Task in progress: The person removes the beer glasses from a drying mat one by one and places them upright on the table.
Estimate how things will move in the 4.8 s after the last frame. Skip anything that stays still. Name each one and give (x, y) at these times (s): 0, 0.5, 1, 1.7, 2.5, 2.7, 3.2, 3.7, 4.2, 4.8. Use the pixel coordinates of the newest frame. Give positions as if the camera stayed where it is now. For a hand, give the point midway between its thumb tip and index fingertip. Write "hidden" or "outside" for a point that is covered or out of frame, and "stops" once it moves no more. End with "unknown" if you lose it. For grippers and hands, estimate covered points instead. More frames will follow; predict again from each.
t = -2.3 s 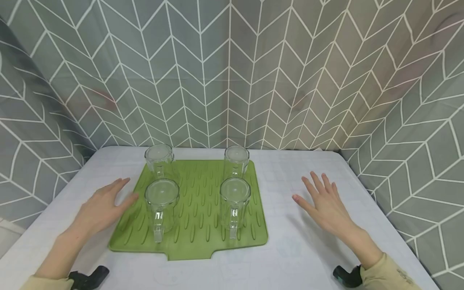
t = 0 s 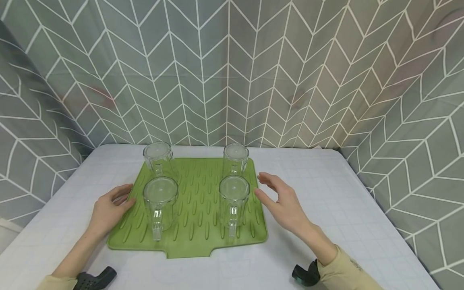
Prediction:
clear glass beer mug: (233, 202) (233, 202) (233, 202) (233, 201) (235, 201) (235, 201) (236, 202) (237, 202) (239, 203) (244, 203)
right hand: (256, 183) (244, 184) (234, 187) (226, 190) (228, 191) (228, 191) (231, 192) (233, 192) (237, 191) (244, 191)

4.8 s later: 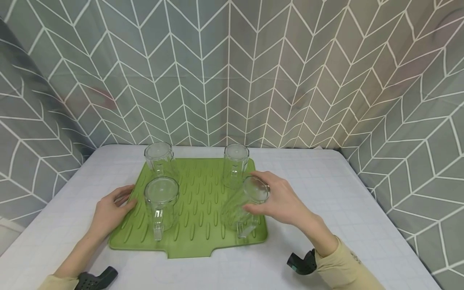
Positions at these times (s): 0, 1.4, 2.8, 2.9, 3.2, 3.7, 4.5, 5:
clear glass beer mug: (244, 203) (254, 200) (256, 197) (255, 197) (253, 193) (249, 189) (249, 185) (247, 184)
right hand: (245, 191) (260, 192) (267, 189) (267, 187) (268, 185) (266, 183) (266, 179) (266, 179)

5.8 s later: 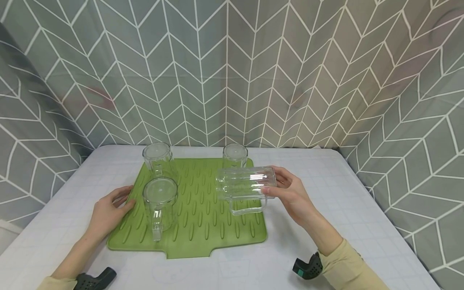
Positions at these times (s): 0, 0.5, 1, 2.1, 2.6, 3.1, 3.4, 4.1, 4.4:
left hand: (127, 195) (124, 188) (123, 175) (161, 167) (185, 174) (207, 186) (210, 189) (214, 192) (214, 191)

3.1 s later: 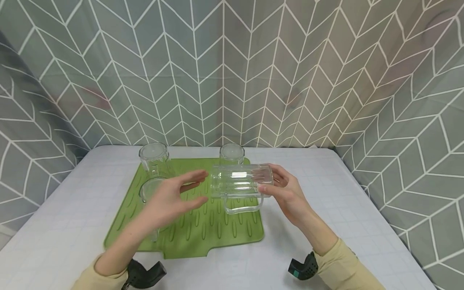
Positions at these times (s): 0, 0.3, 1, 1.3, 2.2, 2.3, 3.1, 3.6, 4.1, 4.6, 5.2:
clear glass beer mug: (241, 181) (241, 181) (242, 181) (242, 182) (242, 180) (241, 180) (240, 180) (238, 180) (237, 182) (233, 185) (233, 189)
left hand: (204, 186) (206, 189) (211, 192) (211, 191) (208, 187) (208, 186) (205, 179) (204, 178) (205, 179) (210, 184) (214, 188)
right hand: (260, 178) (260, 178) (260, 178) (259, 179) (258, 179) (258, 179) (255, 182) (253, 184) (249, 188) (245, 191) (239, 196)

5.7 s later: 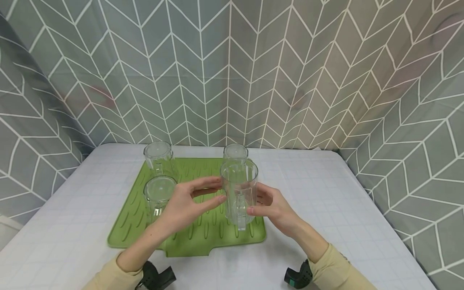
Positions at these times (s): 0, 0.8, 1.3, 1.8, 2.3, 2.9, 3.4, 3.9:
clear glass beer mug: (240, 193) (241, 196) (241, 196) (241, 196) (242, 194) (247, 191) (250, 189) (256, 186)
left hand: (221, 191) (223, 194) (223, 194) (223, 194) (223, 194) (203, 178) (176, 161) (148, 148)
right hand: (241, 198) (241, 196) (241, 196) (242, 197) (243, 196) (248, 194) (252, 192) (257, 189)

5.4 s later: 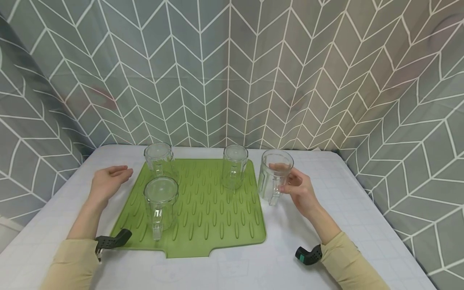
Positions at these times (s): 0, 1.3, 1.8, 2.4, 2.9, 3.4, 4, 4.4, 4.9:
clear glass beer mug: (274, 176) (300, 171) (302, 174) (303, 173) (305, 174) (306, 174) (307, 174) stops
left hand: (124, 169) (131, 178) stops
right hand: (276, 178) (304, 172) (305, 174) (307, 174) (309, 176) (311, 175) (312, 176) (314, 175) (316, 173)

